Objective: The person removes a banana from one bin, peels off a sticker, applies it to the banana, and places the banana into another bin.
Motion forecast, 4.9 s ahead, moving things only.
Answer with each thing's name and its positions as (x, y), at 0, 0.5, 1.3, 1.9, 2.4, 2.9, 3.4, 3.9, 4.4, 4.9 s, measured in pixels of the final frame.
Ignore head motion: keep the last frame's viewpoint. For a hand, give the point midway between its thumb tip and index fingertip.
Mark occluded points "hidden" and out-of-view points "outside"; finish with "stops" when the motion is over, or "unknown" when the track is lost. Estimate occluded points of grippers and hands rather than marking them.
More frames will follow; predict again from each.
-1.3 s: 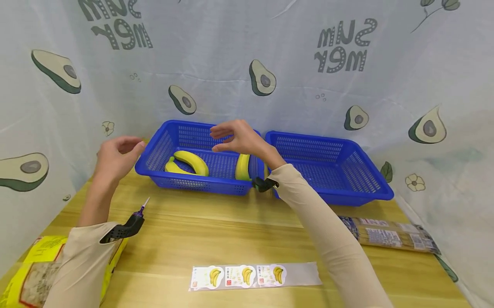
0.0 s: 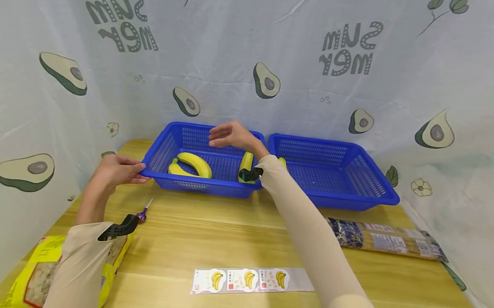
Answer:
yellow banana: (198, 162) (198, 162) (198, 162) (197, 162) (197, 162) (200, 162) (204, 159) (207, 153) (213, 145) (223, 144)
right hand: (218, 138) (213, 144) (208, 155) (205, 160) (204, 160) (208, 158) (209, 155) (214, 148) (222, 140) (231, 136)

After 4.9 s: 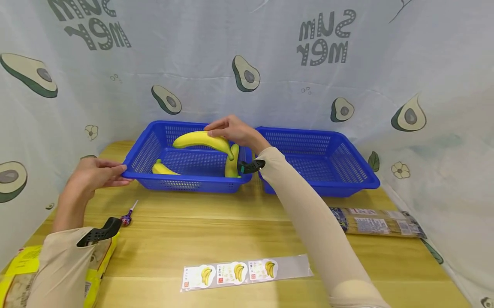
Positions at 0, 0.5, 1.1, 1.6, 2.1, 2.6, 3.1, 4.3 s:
yellow banana: (205, 139) (212, 136) (226, 143) (238, 148) (251, 156) (257, 163) (261, 171) (255, 189)
right hand: (214, 132) (223, 126) (236, 132) (249, 139) (263, 147) (269, 154) (272, 161) (267, 180)

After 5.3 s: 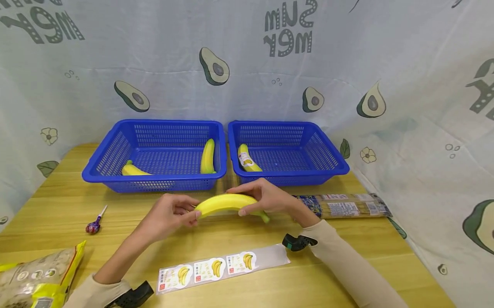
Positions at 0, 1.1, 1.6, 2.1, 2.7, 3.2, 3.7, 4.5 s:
sticker backing strip: (225, 267) (225, 267) (225, 267) (225, 267) (225, 267) (225, 266) (225, 247) (227, 228)
banana label sticker: (242, 263) (242, 263) (242, 263) (242, 263) (242, 263) (242, 263) (241, 241) (241, 223)
left hand: (208, 212) (212, 221) (212, 218) (225, 246) (230, 269) (228, 273) (236, 252) (238, 231)
right hand: (241, 203) (239, 211) (239, 211) (239, 212) (240, 212) (240, 212) (244, 204) (244, 219)

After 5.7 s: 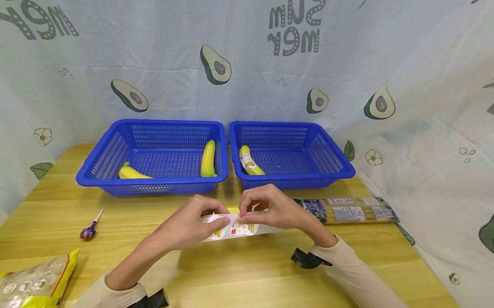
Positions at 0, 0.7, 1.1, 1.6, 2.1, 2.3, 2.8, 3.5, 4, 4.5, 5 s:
sticker backing strip: (228, 226) (231, 228) (234, 238) (240, 248) (243, 263) (243, 267) stops
banana label sticker: (243, 226) (246, 222) (247, 219) (250, 220) (249, 223) (249, 224) (244, 223) (232, 213) stops
left hand: (239, 225) (236, 228) (240, 236) (245, 254) (243, 266) (245, 261) (240, 223) (228, 214) stops
right hand: (250, 222) (255, 215) (259, 212) (257, 213) (254, 216) (253, 217) (250, 217) (246, 206) (244, 206) stops

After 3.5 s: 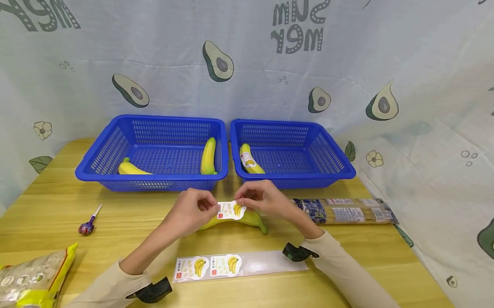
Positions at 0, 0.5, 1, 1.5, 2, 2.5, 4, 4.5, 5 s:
yellow banana: (232, 216) (232, 216) (232, 216) (232, 216) (231, 213) (234, 214) (251, 219) (278, 209) (277, 178)
banana label sticker: (231, 210) (230, 211) (229, 211) (229, 210) (229, 211) (231, 213) (250, 215) (276, 205) (278, 176)
left hand: (227, 212) (225, 214) (225, 213) (228, 211) (231, 213) (228, 218) (234, 210) (241, 199) (252, 186)
right hand: (246, 204) (244, 204) (243, 204) (240, 205) (239, 213) (244, 215) (252, 210) (277, 198) (283, 167)

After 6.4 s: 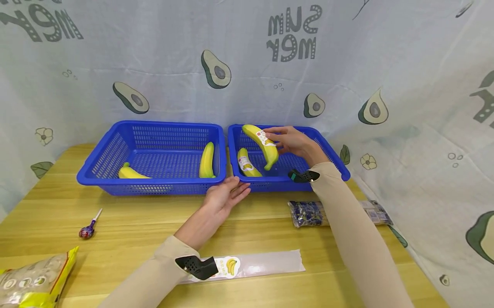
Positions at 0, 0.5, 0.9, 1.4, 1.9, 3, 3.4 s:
yellow banana: (265, 143) (265, 146) (270, 152) (270, 156) (268, 160) stops
banana label sticker: (266, 139) (267, 143) (271, 149) (270, 155) (269, 159) stops
right hand: (273, 133) (274, 139) (279, 145) (279, 151) (278, 155) (278, 158) (280, 154)

